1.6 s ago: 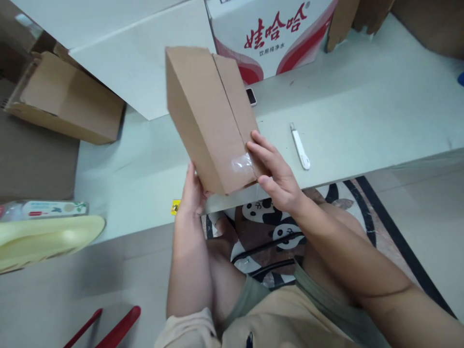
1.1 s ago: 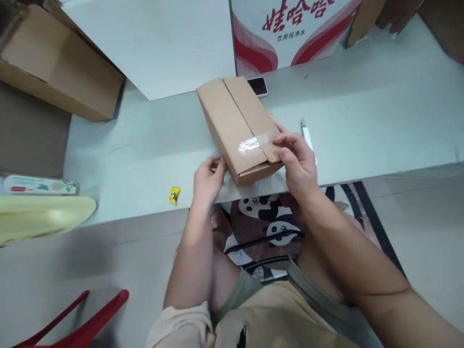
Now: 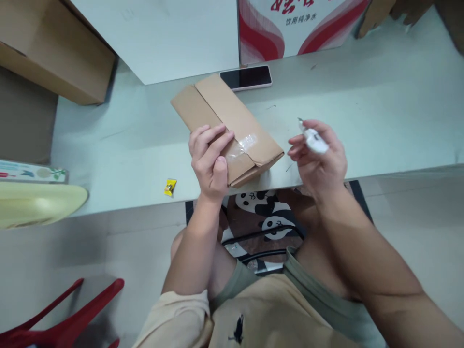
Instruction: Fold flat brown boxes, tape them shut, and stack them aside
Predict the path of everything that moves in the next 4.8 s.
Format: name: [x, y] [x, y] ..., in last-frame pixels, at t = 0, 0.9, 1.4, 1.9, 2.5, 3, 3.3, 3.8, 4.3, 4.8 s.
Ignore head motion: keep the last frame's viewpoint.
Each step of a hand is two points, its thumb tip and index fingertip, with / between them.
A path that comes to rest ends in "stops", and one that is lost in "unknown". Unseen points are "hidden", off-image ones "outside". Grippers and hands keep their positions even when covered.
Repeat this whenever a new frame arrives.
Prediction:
brown cardboard box: [227, 130] [226, 129] [229, 129] [232, 131] [231, 129] [229, 133] [219, 140] [217, 125] [223, 120] [225, 120]
white utility knife: [313, 139] [274, 187] [278, 190] [285, 197] [294, 201] [300, 138] [296, 138] [303, 127] stops
left hand: [221, 160]/[234, 135] [223, 157]/[235, 137] [223, 159]/[236, 140] [223, 161]/[235, 141] [222, 161]/[235, 140] [216, 163]/[229, 142] [201, 169]/[211, 151] [167, 147]/[183, 145] [166, 148]/[178, 146] [167, 147]/[180, 149]
right hand: [307, 143]/[299, 130] [265, 186]/[253, 190] [265, 180]/[251, 186] [271, 185]/[257, 191] [279, 192]/[267, 199] [276, 157]/[295, 125] [275, 161]/[280, 143] [260, 171]/[251, 141] [271, 161]/[264, 135] [275, 155]/[262, 154]

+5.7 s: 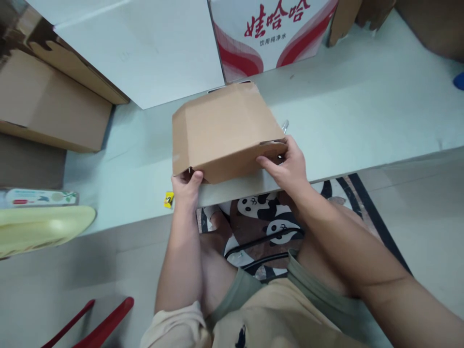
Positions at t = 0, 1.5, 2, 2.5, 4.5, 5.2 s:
brown cardboard box: [225, 133] hidden [194, 215] [215, 128] [346, 31] [346, 31]
right hand: [256, 157]/[268, 150] [295, 127]/[292, 132] [271, 153]/[265, 150] [298, 123]/[269, 134] unknown

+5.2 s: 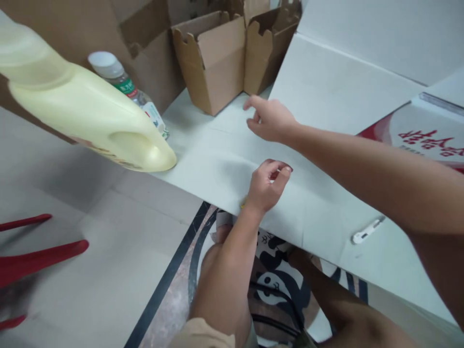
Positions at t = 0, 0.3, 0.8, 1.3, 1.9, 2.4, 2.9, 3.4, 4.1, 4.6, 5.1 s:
brown cardboard box: [212, 63] [210, 64] [261, 105] [375, 217] [332, 208] [328, 210] [322, 205] [327, 208] [313, 160] [338, 180] [332, 200]
left hand: [290, 167]/[292, 175] [263, 155]/[271, 167] [238, 158]/[248, 165] [341, 180]/[346, 168] [398, 214]/[381, 192] [407, 226]/[366, 221] [387, 219]/[335, 228] [404, 228]/[378, 207] [330, 206]/[316, 188] [342, 241]/[337, 246] [411, 214]/[431, 203]
right hand: [253, 123]/[245, 110] [197, 75]/[194, 39] [300, 104]/[293, 117] outside outside outside/[455, 247] outside/[433, 241] [457, 258]/[414, 234] [443, 260]/[385, 220] outside/[459, 271] outside/[427, 271]

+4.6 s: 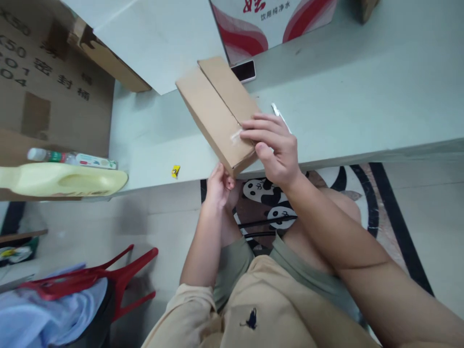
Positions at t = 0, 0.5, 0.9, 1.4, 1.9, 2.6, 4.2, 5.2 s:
brown cardboard box: [220, 111] [229, 131] [233, 139] [232, 139] [234, 139] [234, 139] [207, 147] [219, 134]
white utility knife: [280, 117] [280, 117] [280, 121] [296, 112] [270, 181] [260, 181] [273, 122] [273, 122]
left hand: [225, 160]/[231, 164] [218, 110]/[221, 89] [234, 101]/[228, 95] [241, 108]/[233, 105] [234, 105]/[235, 106] [236, 107]/[234, 105] unknown
right hand: [255, 144]/[235, 134] [252, 142]/[237, 146] [278, 136]/[281, 121] [288, 115]/[279, 110] [252, 179]/[245, 176] [243, 177]/[242, 175] [251, 146]/[245, 151] [250, 155]/[247, 128]

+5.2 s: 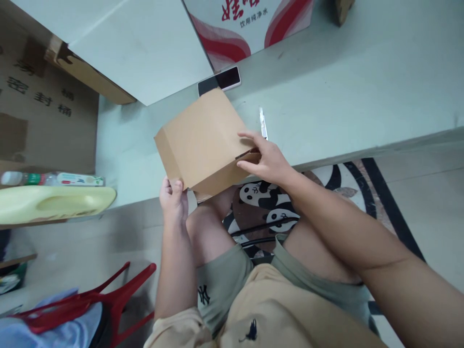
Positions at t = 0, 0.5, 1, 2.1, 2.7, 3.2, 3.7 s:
brown cardboard box: [207, 143] [210, 161] [198, 170] [218, 119] outside outside outside
left hand: [180, 180]/[177, 174] [184, 183]/[177, 177] [156, 177]/[168, 173] [170, 126]/[180, 122] [160, 130]/[171, 124] [168, 120]/[181, 116] [162, 122]/[176, 119]
right hand: [239, 163]/[235, 135] [257, 143]/[246, 145] [255, 142]/[247, 135] [266, 116]/[276, 113] outside outside outside

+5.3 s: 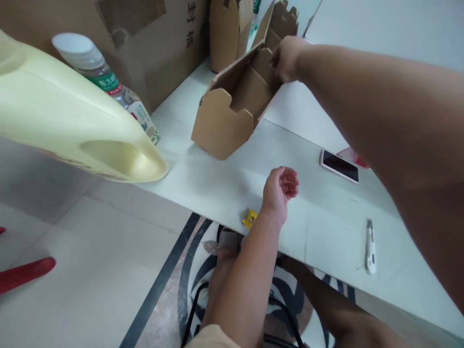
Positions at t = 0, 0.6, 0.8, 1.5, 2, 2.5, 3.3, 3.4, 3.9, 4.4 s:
brown cardboard box: [278, 31] [350, 153] [395, 195] [457, 219] [461, 214] outside outside outside [377, 212] [446, 217]
brown cardboard box: [232, 104] [244, 75] [276, 135] stops
left hand: [283, 168]/[294, 175] [351, 218]/[345, 229] [375, 275]/[363, 281] [359, 179]/[344, 192] [381, 199]/[378, 181] [428, 231]/[411, 215] [405, 225]/[419, 190] [395, 221]/[412, 196] [353, 197]/[358, 187] [359, 198]/[343, 206]
right hand: [282, 69]/[279, 76] [335, 86]/[314, 83] [354, 137]/[332, 144] outside [404, 257]/[415, 235] outside outside/[449, 239] outside/[441, 248] [447, 261]/[426, 236] outside/[449, 241]

